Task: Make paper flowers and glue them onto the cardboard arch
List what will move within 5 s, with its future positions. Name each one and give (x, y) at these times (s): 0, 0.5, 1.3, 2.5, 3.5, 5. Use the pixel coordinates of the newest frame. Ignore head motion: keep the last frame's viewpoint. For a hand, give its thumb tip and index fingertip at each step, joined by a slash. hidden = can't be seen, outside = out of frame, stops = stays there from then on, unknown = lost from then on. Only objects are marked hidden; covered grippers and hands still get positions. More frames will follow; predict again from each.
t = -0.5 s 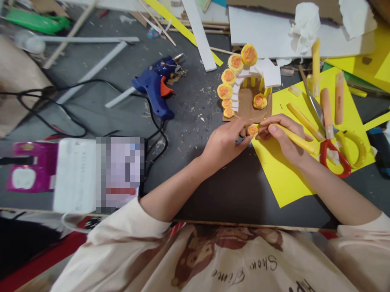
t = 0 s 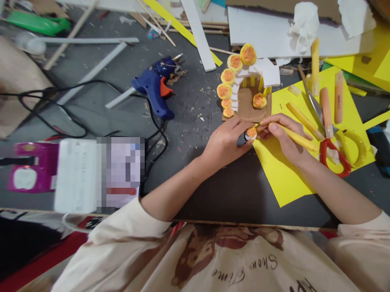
yellow marker pen: (292, 135) (288, 138) (284, 142) (289, 139) (289, 140) (285, 141)
right hand: (268, 122)/(261, 126) (261, 132)/(265, 131) (254, 142)/(258, 142) (259, 135)/(265, 140) (258, 137)/(264, 141) (254, 141)/(262, 144)

